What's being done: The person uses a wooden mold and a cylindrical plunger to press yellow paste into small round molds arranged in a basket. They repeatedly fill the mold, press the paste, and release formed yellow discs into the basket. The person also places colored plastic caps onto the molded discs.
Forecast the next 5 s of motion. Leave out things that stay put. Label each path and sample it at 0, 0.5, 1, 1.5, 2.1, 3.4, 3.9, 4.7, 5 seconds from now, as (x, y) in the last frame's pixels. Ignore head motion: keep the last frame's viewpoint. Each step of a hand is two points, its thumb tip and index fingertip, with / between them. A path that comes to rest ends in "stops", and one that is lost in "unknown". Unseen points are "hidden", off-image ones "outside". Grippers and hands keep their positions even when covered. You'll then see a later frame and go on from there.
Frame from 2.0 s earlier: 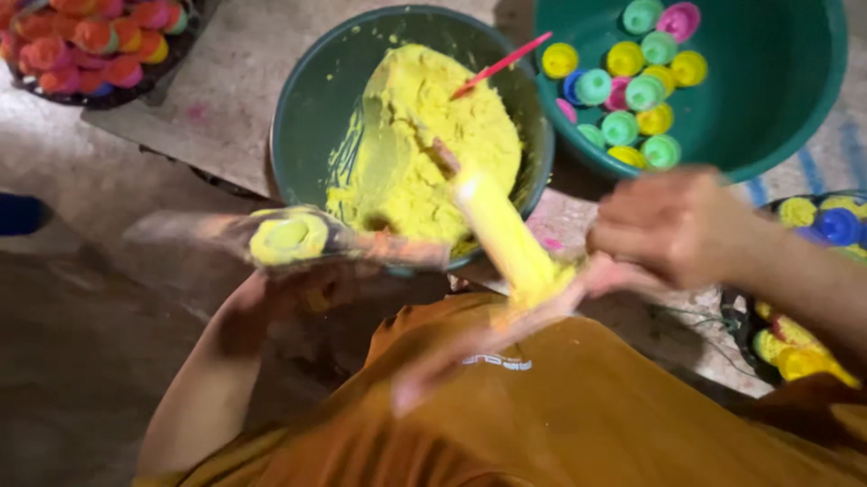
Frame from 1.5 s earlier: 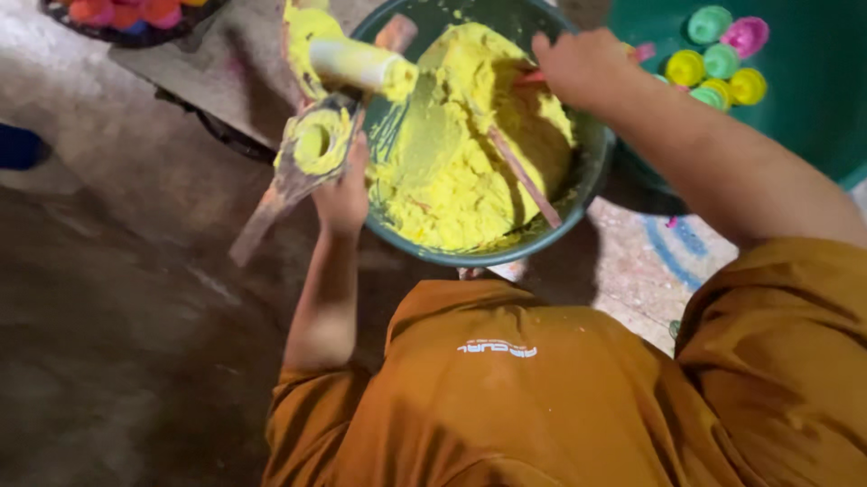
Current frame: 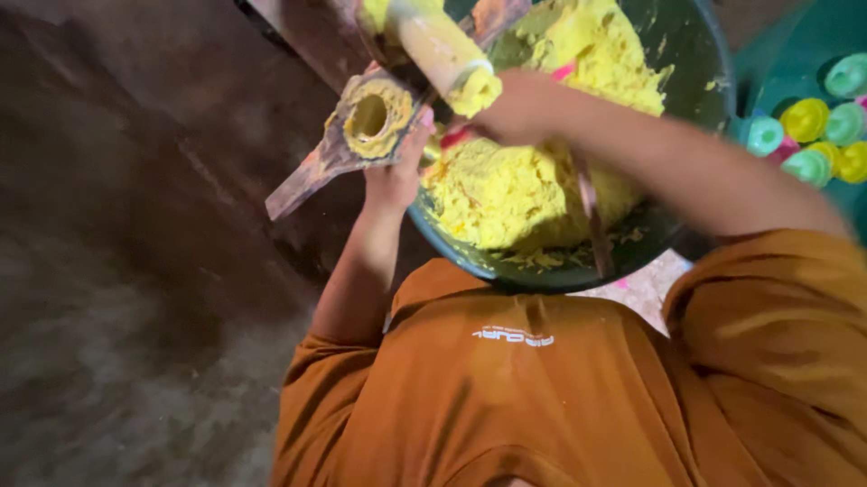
wooden mold with brass tube: (371, 119) (346, 116) (338, 111) (332, 108) (339, 103) (355, 108) (359, 114) (429, 107) (432, 109)
wooden-handled cylindrical plunger: (427, 38) (407, 56) (419, 56) (413, 47) (408, 37) (397, 15) (397, 26) (501, 20) outside
pink plastic spatula: (499, 108) (457, 110) (515, 161) (535, 144) (528, 189) (579, 227) (598, 174) (534, 173) (567, 132)
left hand: (427, 118)/(421, 104) (403, 112)/(402, 100) (396, 113)/(392, 99) (391, 107)/(382, 95) (393, 105)/(389, 85) (409, 106)/(399, 81) (410, 110)/(396, 88) (468, 117)/(444, 67) (467, 122)/(455, 94)
right hand: (473, 120)/(466, 107) (484, 134)/(452, 138) (494, 176)/(487, 187) (510, 179)/(507, 173) (532, 188)/(508, 169) (595, 220)/(582, 208) (626, 196)/(601, 182) (595, 234)/(570, 195) (599, 178)/(588, 203)

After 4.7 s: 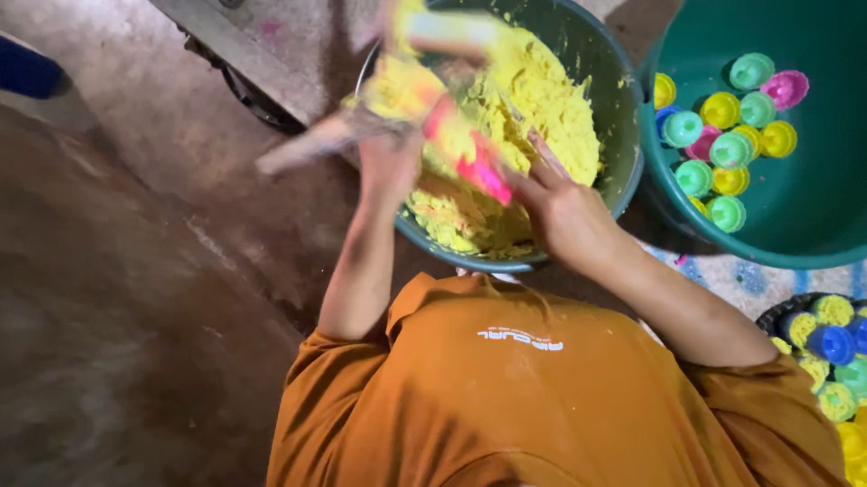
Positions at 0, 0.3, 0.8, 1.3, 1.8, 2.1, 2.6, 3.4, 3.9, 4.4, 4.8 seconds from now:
wooden mold with brass tube: (379, 111) (380, 112) (288, 97) (356, 114) (414, 100) (437, 107) (465, 147) (449, 150) (358, 92) (361, 90) (391, 99)
wooden-handled cylindrical plunger: (433, 30) (426, 10) outside (394, 28) (447, 18) outside (517, 80) (508, 99) (407, 9) (405, 0) (454, 15)
pink plastic spatula: (474, 160) (497, 114) (581, 57) (585, 114) (629, 109) stops
wooden spreading stick: (539, 143) (539, 143) (539, 143) (539, 143) (514, 175) (533, 101) (631, 123) (625, 172) (486, 141) (469, 116) (449, 84)
left hand: (416, 118)/(389, 75) (413, 122)/(399, 97) (343, 101)/(346, 98) (387, 102)/(350, 58) (420, 79)/(405, 33) (458, 99)/(435, 64) (454, 125)/(442, 72) (451, 131)/(448, 75) (402, 109)/(391, 85) (396, 115)/(380, 79) (425, 116)/(398, 72)
right hand: (536, 211)/(505, 174) (524, 153)/(519, 178) (594, 96)/(603, 80) (622, 176)/(613, 167) (516, 190)/(506, 156) (559, 152)/(548, 129) (586, 152)/(555, 141) (576, 186)/(536, 138) (540, 191)/(508, 138) (507, 159)/(498, 188) (483, 115)/(486, 164)

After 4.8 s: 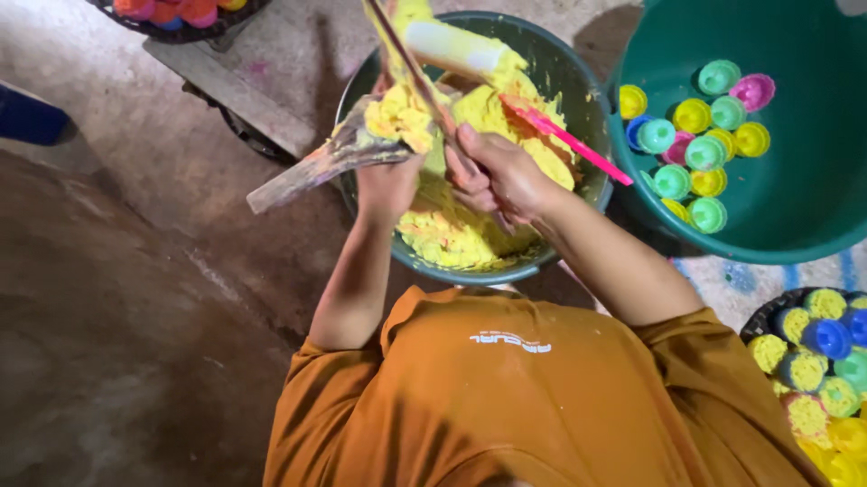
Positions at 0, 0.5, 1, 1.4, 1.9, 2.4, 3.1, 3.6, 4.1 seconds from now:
wooden mold with brass tube: (386, 124) (372, 111) (403, 109) (359, 92) (443, 151) (453, 171) (453, 177) (399, 107) (372, 55)
wooden-handled cylindrical plunger: (444, 47) (419, 17) (425, 9) (398, 16) (492, 91) (517, 115) (514, 128) (439, 39) outside
wooden spreading stick: (436, 111) (448, 108) (498, 109) (489, 117) (612, 126) (689, 113) (596, 180) (499, 193) (502, 171)
left hand: (418, 140)/(393, 99) (394, 114)/(380, 82) (421, 117)/(404, 82) (397, 115)/(387, 80) (457, 157)/(438, 103) (467, 177)/(468, 127) (467, 175)/(455, 104) (431, 133)/(417, 85) (393, 71)/(345, 12)
right hand: (471, 138)/(475, 184) (510, 166)/(490, 118) (527, 149)/(511, 105) (509, 182)/(495, 146) (520, 165)/(512, 150) (561, 194)/(568, 178) (523, 199)/(524, 185) (500, 218)/(484, 177) (512, 205)/(494, 173)

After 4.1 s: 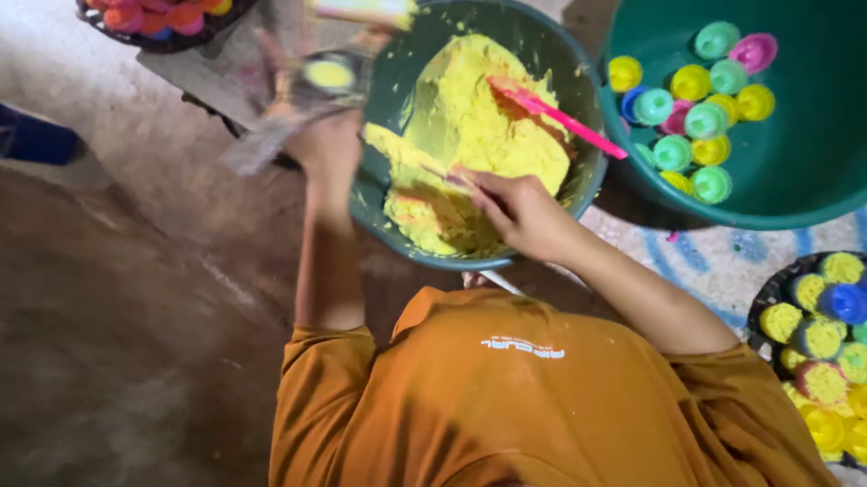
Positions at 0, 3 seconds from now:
wooden mold with brass tube: (325, 78) outside
wooden-handled cylindrical plunger: (352, 8) outside
left hand: (349, 91)/(293, 41) outside
right hand: (483, 205)/(462, 176) outside

